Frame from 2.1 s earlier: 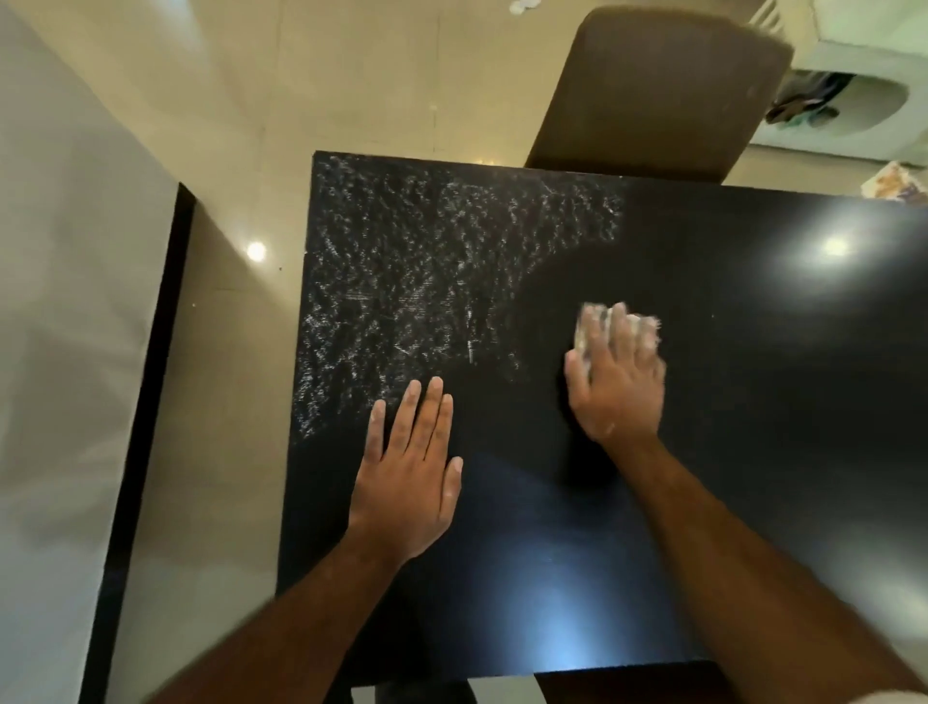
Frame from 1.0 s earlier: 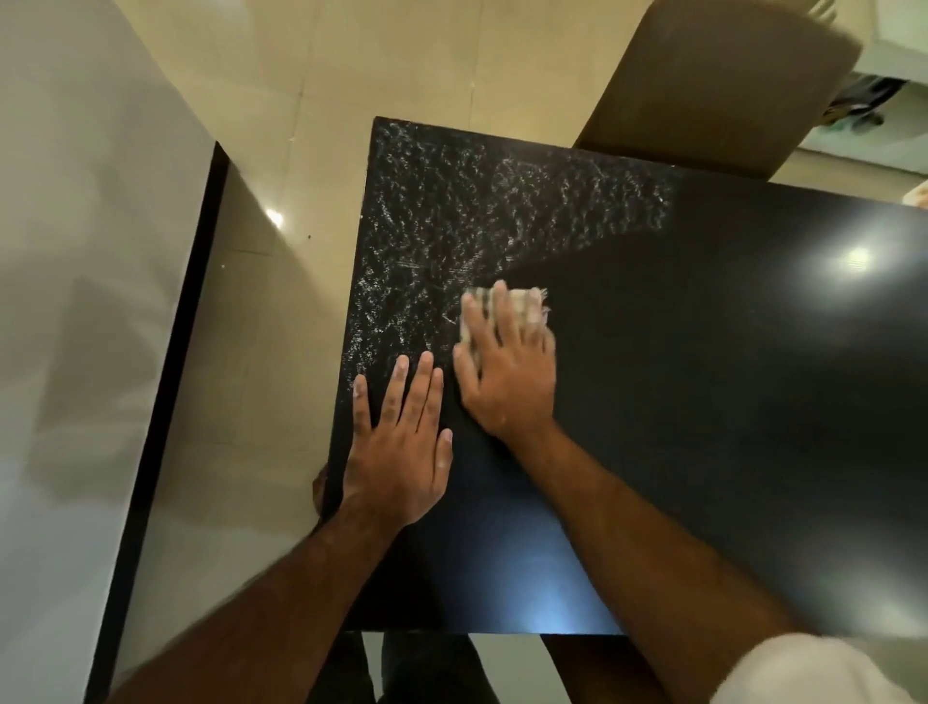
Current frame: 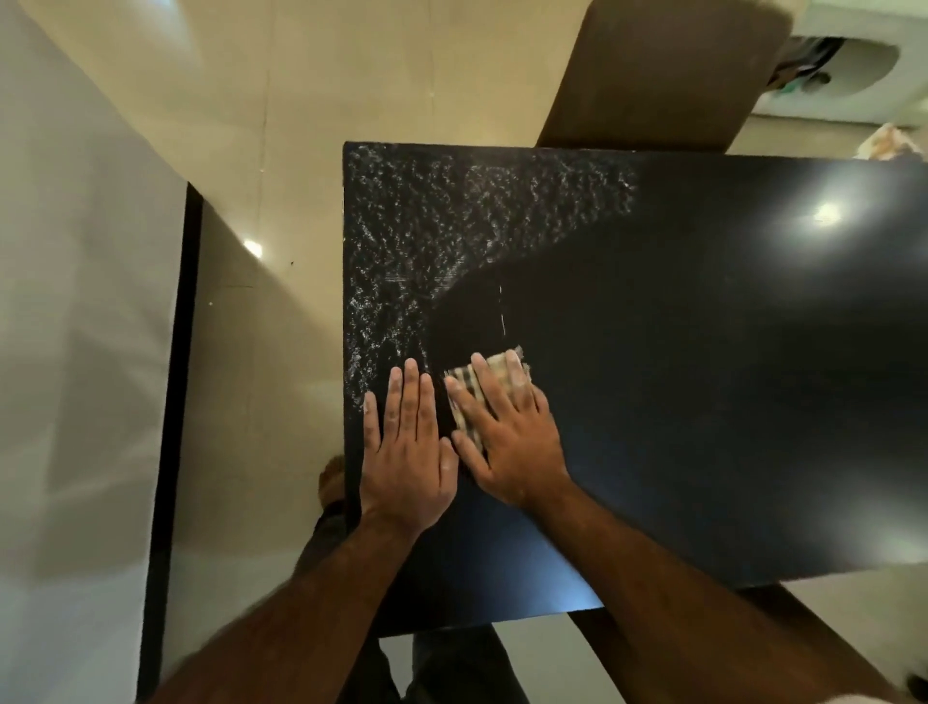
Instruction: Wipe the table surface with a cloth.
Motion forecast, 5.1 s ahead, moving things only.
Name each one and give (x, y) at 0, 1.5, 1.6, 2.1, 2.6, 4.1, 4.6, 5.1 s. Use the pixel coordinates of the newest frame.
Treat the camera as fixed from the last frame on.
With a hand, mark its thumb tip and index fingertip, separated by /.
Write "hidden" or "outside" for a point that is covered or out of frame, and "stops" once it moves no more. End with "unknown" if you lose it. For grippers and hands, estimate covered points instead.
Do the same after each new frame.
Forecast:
checkered cloth: (489, 392) (388, 453) (396, 418) (413, 390) (441, 342) (493, 317) (492, 253) (478, 286)
left hand: (443, 438)/(416, 379) (375, 488)/(418, 435) (385, 450)/(425, 398) (388, 425)/(438, 389) (433, 376)/(470, 330) (487, 346)/(521, 302) (487, 281)/(518, 239) (462, 313)/(504, 278)
right hand: (461, 431)/(461, 376) (402, 543)/(453, 513) (407, 512)/(459, 485) (483, 421)/(531, 409) (484, 422)/(535, 408) (480, 426)/(531, 412) (482, 422)/(532, 412) (508, 331)/(559, 322)

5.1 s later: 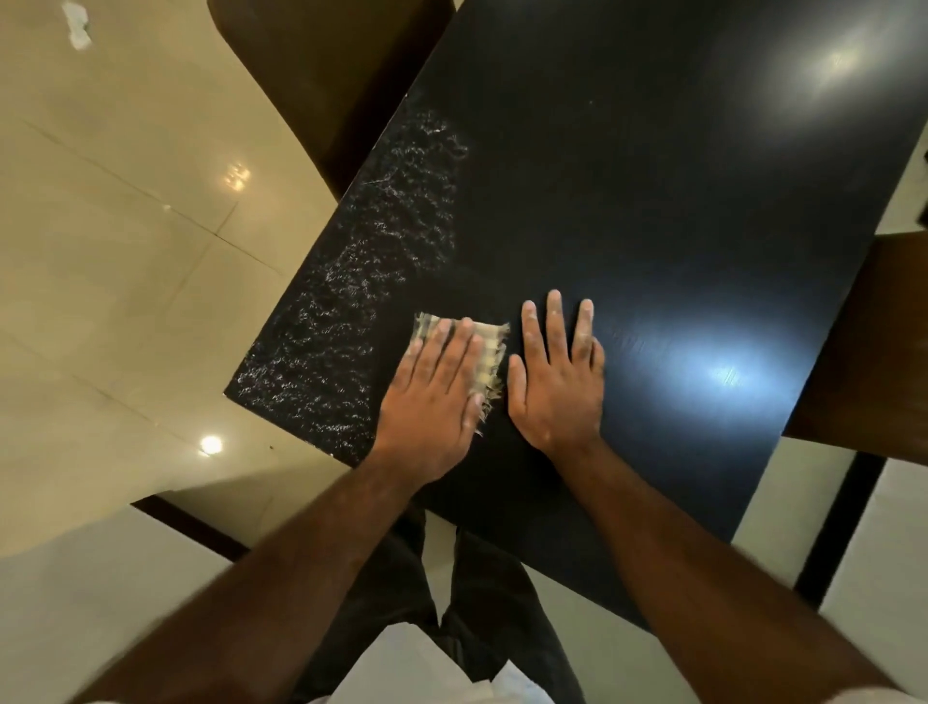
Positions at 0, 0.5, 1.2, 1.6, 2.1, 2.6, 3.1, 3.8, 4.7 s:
checkered cloth: (460, 360) (454, 293) (445, 213) (426, 128) (408, 116) (458, 197) (444, 210) (384, 210) (401, 272)
left hand: (477, 392)/(468, 331) (467, 329)/(464, 267) (459, 243)/(455, 182) (454, 151)/(437, 89) (431, 137)/(415, 77) (471, 244)/(480, 182) (365, 237)/(345, 186) (314, 261)/(311, 225) (272, 412)/(229, 369)
right hand: (518, 357)/(538, 304) (514, 276)/(540, 227) (503, 205)/(521, 156) (477, 182)/(496, 128) (484, 191)/(503, 133) (481, 170)/(519, 123) (393, 238)/(435, 187) (342, 251)/(358, 192) (366, 310)/(374, 253)

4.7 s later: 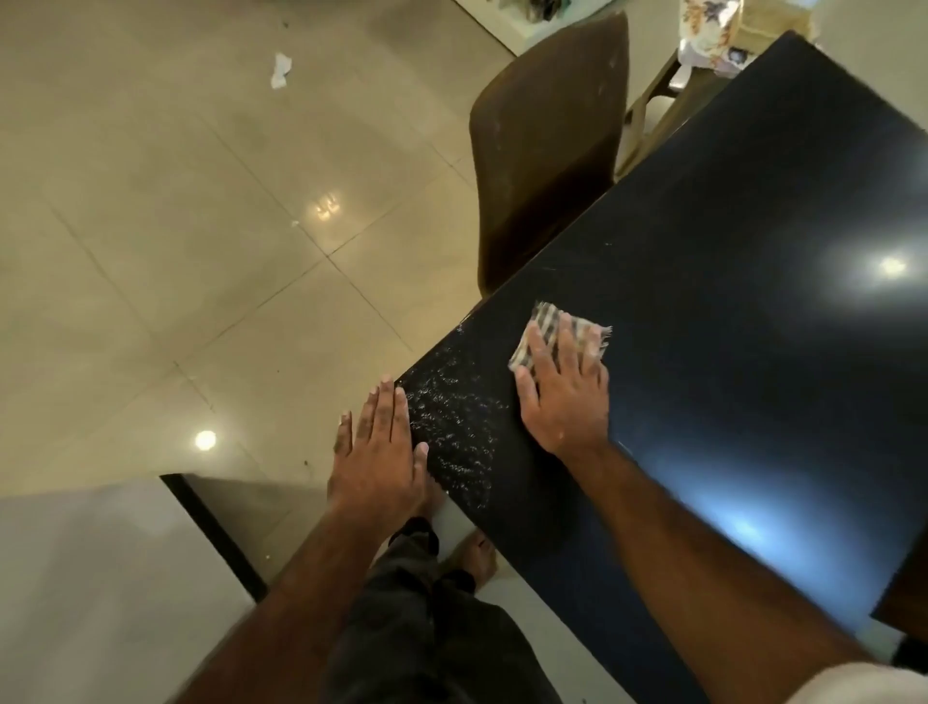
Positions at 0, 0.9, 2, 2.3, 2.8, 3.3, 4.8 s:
checkered cloth: (561, 347) (429, 363) (539, 491) (551, 418) (628, 605) outside outside
left hand: (419, 434)/(389, 384) (358, 451)/(360, 400) (435, 475)/(406, 416) (449, 480)/(423, 424) (582, 591)/(588, 519) outside/(701, 652) outside
right hand: (521, 370)/(539, 324) (388, 388)/(402, 339) (500, 531)/(517, 469) (502, 444)/(526, 397) (566, 637)/(608, 575) outside outside

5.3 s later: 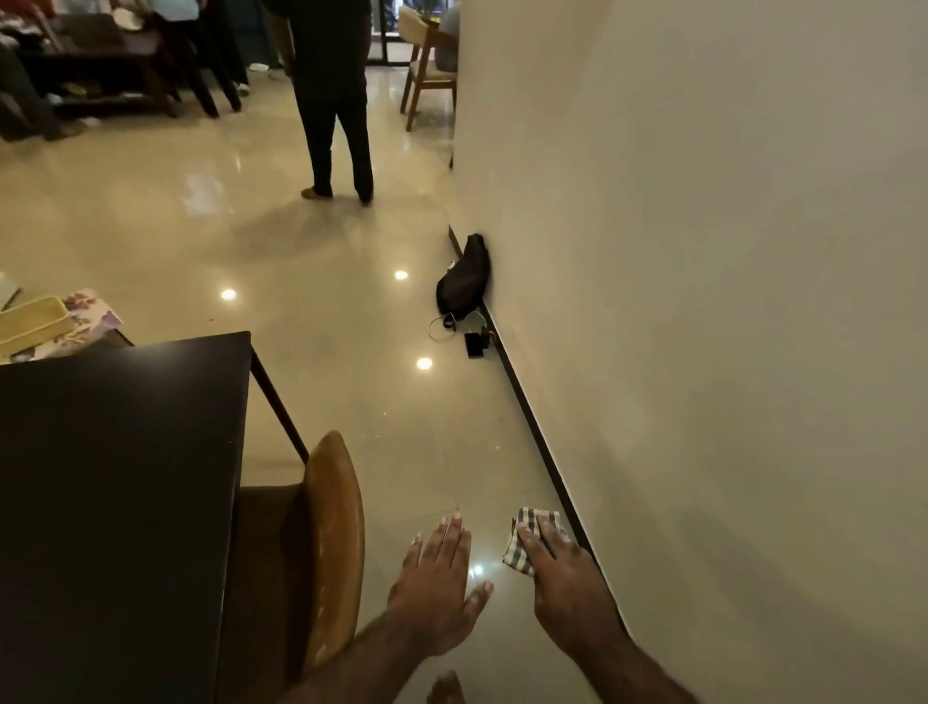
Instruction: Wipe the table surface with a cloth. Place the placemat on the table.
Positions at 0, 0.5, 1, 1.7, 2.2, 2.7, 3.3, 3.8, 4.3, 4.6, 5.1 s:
checkered cloth: (534, 541) (475, 392) (389, 297) (276, 246) (195, 234) (83, 247) (32, 291) (15, 318) (23, 316) (23, 316) (2, 306)
yellow plastic basket: (32, 325) (32, 325) (32, 325) (32, 325) (32, 325) (32, 325) (32, 325) (32, 325) (24, 326) (26, 329) (2, 319)
floral placemat: (70, 327) (70, 327) (70, 327) (70, 327) (70, 327) (70, 327) (70, 327) (70, 327) (70, 327) (70, 327) (10, 337)
left hand: (492, 576)/(467, 526) (441, 433)/(412, 403) (373, 338)/(339, 318) (260, 268)/(223, 264) (197, 259)/(156, 265) (91, 264)/(46, 273) (47, 277)/(8, 300) (75, 287)/(48, 314) (37, 307)/(35, 339) (39, 317)/(43, 329) (23, 310)/(18, 318)
right hand: (541, 590)/(523, 541) (496, 434)/(471, 404) (400, 304)/(376, 287) (306, 250)/(281, 251) (218, 228)/(201, 237) (93, 241)/(75, 249) (26, 285)/(35, 293) (20, 311)/(20, 317) (65, 282)/(72, 289) (64, 290)/(78, 290) (58, 290)/(57, 289)

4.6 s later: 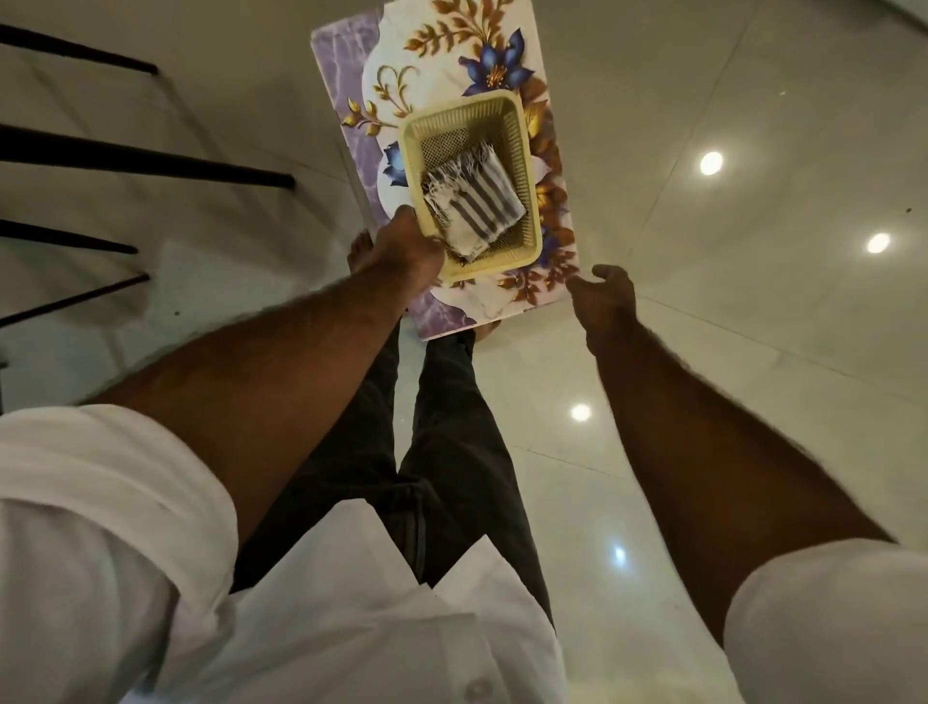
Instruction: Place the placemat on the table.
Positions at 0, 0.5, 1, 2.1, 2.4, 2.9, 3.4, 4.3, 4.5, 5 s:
checkered cloth: (474, 202) (460, 192) (388, 194) (458, 203) hidden hidden hidden hidden hidden hidden
yellow plastic basket: (470, 186) (454, 170) (379, 173) (463, 192) hidden hidden hidden hidden hidden hidden
floral placemat: (450, 163) (452, 155) (608, 89) (668, 199) (489, 190) outside outside outside outside outside
left hand: (437, 240)/(427, 229) (409, 242)/(403, 222) (331, 260)/(320, 227) (438, 208)/(411, 226) (269, 224)/(341, 264) outside outside outside outside outside
right hand: (559, 270)/(590, 272) (551, 266)/(560, 262) (710, 266)/(710, 241) (762, 391)/(757, 373) (675, 350)/(666, 332) outside outside outside outside outside

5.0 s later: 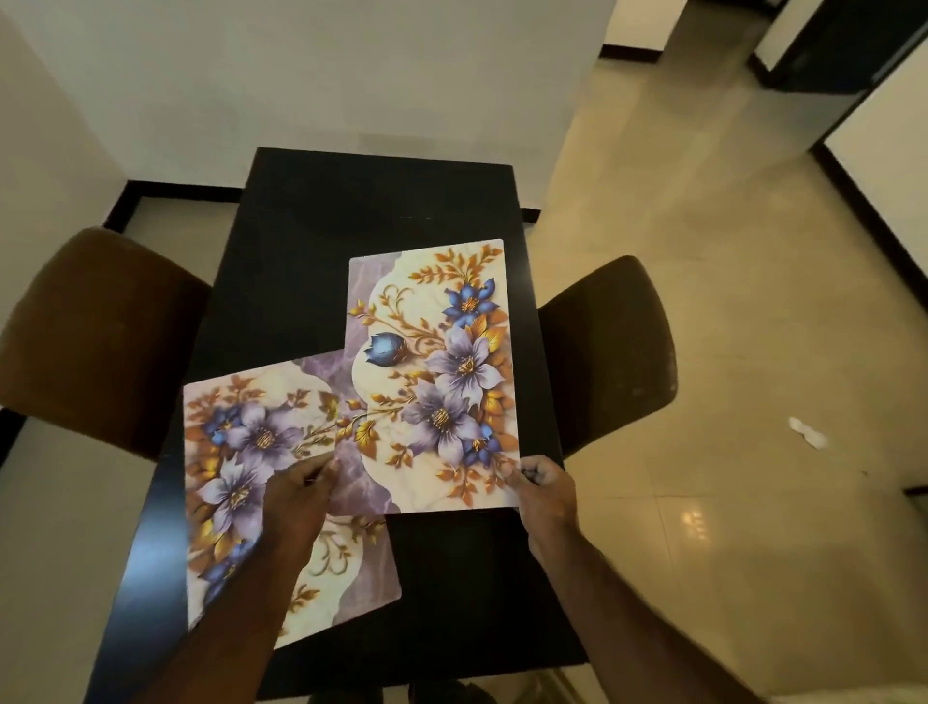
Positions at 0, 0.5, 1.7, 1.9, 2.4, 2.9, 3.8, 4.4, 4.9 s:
floral placemat: (431, 377) (464, 364) (473, 353) (475, 352) stops
floral placemat: (283, 501) (283, 501) (283, 501) (283, 501) (283, 501) (284, 486) (271, 470) (266, 349) (274, 350)
left hand: (329, 466)/(338, 459) (392, 419)/(394, 418) (404, 406)/(402, 406) (406, 406)/(404, 408) (280, 519)/(250, 526) (223, 553)/(188, 590) (156, 520)/(160, 516) (168, 378)/(169, 379) (177, 379)/(174, 382)
right hand: (500, 470)/(506, 473) (538, 425)/(543, 428) (543, 415)/(553, 418) (543, 416)/(554, 418) (473, 475)/(487, 463) (327, 532)/(379, 510) (349, 494)/(355, 496) (328, 373)/(336, 371) (337, 376)/(346, 382)

